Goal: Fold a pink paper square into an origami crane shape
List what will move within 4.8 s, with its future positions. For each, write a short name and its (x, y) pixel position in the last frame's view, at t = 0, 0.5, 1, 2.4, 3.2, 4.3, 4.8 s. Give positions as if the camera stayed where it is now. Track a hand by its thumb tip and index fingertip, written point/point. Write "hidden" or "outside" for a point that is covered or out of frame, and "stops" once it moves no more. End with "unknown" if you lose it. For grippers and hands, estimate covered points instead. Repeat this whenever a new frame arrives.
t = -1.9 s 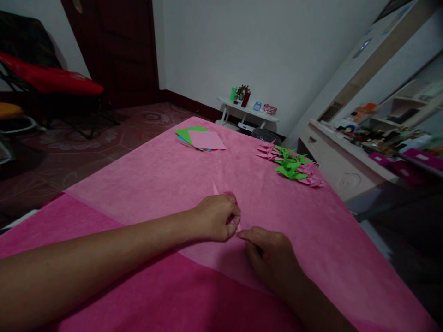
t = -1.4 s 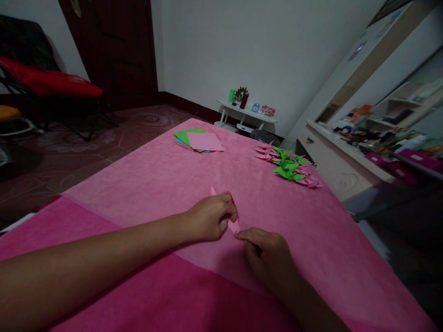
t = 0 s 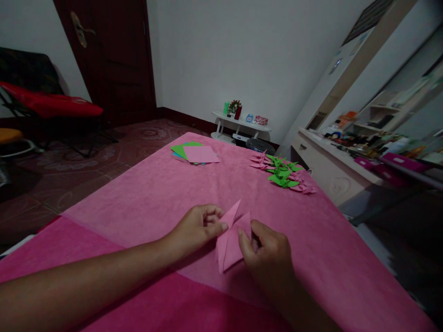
folded pink origami paper: (231, 236) (230, 262) (243, 228) (241, 237) (243, 238) (242, 251) (239, 253)
left hand: (231, 227)/(227, 225) (232, 243)/(236, 251) (238, 194)/(242, 188) (239, 219)/(233, 221) unknown
right hand: (242, 233)/(252, 248) (247, 224)/(244, 228) (256, 219)/(262, 229) (246, 221)/(247, 222) (247, 221)/(248, 225) (249, 224)/(244, 230) (247, 226)/(244, 235)

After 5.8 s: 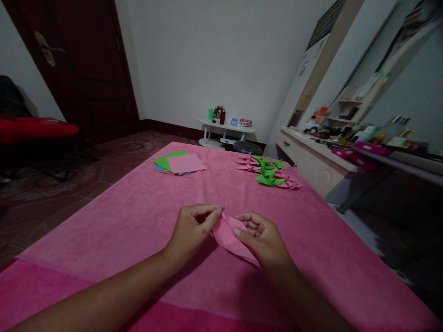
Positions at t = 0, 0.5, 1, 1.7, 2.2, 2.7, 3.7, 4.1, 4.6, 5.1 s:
folded pink origami paper: (231, 236) (233, 233) (239, 249) (238, 247) (238, 251) (241, 262) (247, 271) (248, 267) (245, 270) (246, 275)
left hand: (222, 211)/(226, 216) (227, 215)/(225, 214) (232, 228)/(231, 225) (233, 225)/(229, 224) (230, 227)/(230, 228) (232, 229)/(231, 236) (230, 242)/(233, 245) (233, 241)/(235, 243) (231, 239)/(237, 243) (232, 242)/(235, 246)
right hand: (232, 229)/(236, 222) (237, 226)/(238, 221) (236, 229)/(237, 231) (234, 234)/(236, 231) (235, 231)/(233, 232) (236, 232)/(236, 239) (235, 241)/(235, 247) stops

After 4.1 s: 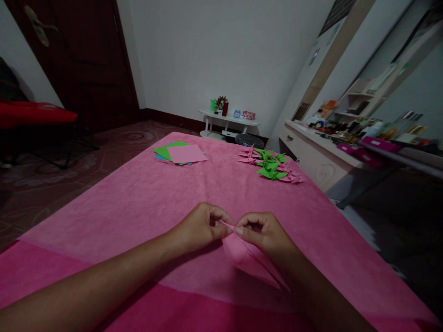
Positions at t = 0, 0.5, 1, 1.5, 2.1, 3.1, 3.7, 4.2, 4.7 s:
folded pink origami paper: (248, 256) (244, 259) (245, 264) (236, 233) (242, 248) (239, 240) (226, 218) (227, 222) (230, 223)
left hand: (234, 231)/(236, 233) (232, 229)/(237, 233) (233, 232)/(235, 236) (220, 217)/(224, 218) (223, 222)/(229, 226) (227, 223)/(229, 226) (218, 211)/(216, 213) (220, 217)/(221, 212) (229, 239)/(227, 234)
right hand: (235, 230)/(238, 237) (236, 228)/(237, 236) (236, 230)/(237, 237) (239, 220)/(242, 221) (236, 224)/(235, 228) (238, 227)/(241, 230) (253, 231)/(233, 222) (237, 230)/(235, 235) (235, 233)/(234, 237)

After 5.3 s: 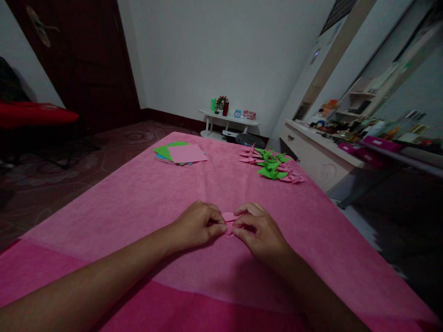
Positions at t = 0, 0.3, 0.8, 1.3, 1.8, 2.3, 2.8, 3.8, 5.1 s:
folded pink origami paper: (230, 223) (231, 224) (230, 225) (233, 228) (234, 228) (231, 230) (232, 231) stops
left hand: (226, 230)/(226, 235) (222, 238)/(228, 234) (220, 238)/(227, 232) (218, 237)/(227, 237) (226, 234)/(225, 237) (221, 237)/(223, 244) (219, 238)/(220, 245) (228, 242)/(226, 245) (223, 237)/(219, 242)
right hand: (235, 229)/(233, 231) (239, 232)/(234, 231) (238, 233)/(231, 233) (248, 238)/(240, 235) (244, 234)/(242, 238) (236, 239)/(236, 247) (241, 238)/(243, 246) (234, 241)/(235, 247) (235, 239)/(239, 244)

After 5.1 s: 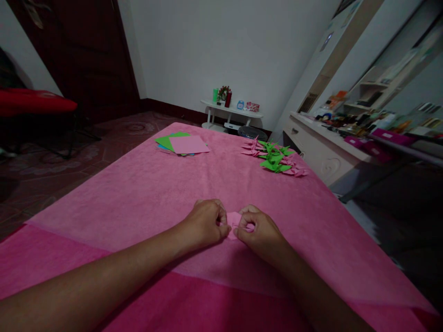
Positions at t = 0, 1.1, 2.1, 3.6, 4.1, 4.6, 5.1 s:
folded pink origami paper: (233, 224) (232, 224) (227, 224) (220, 197) (226, 206) (230, 218) (231, 223)
left hand: (225, 227)/(222, 231) (226, 224)/(221, 229) (213, 221)/(213, 226) (226, 201)/(229, 200) (230, 201)/(236, 196) (227, 198)/(226, 187) (228, 202)/(224, 200)
right hand: (237, 229)/(242, 233) (238, 226)/(242, 233) (237, 229)/(243, 234) (244, 171)/(244, 175) (230, 191)/(231, 198) (230, 199)/(234, 207) (230, 204)/(233, 209)

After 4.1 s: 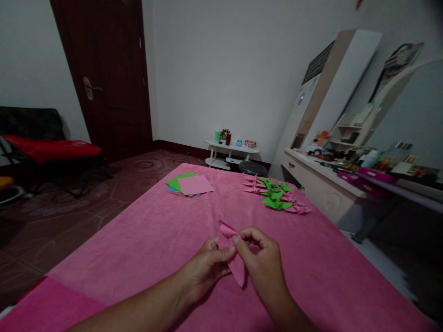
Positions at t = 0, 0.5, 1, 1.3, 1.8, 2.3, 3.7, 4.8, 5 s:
folded pink origami paper: (233, 254) (236, 267) (238, 273) (237, 271) (237, 273) (237, 272) (245, 281) (241, 281) (238, 280)
left hand: (236, 248)/(241, 243) (233, 245)/(231, 232) (234, 249)/(231, 247) (232, 246)/(230, 246) (233, 246)/(230, 249) (229, 237)/(226, 252) (229, 248)/(232, 247) (229, 248)/(230, 240) (229, 244)/(227, 235)
right hand: (235, 238)/(236, 245) (235, 247)/(240, 255) (236, 252)/(239, 257) (234, 249)/(235, 256) (232, 244)/(237, 259) (235, 245)/(240, 258) (238, 257)/(245, 267) (235, 258)/(242, 268) (234, 257)/(240, 267)

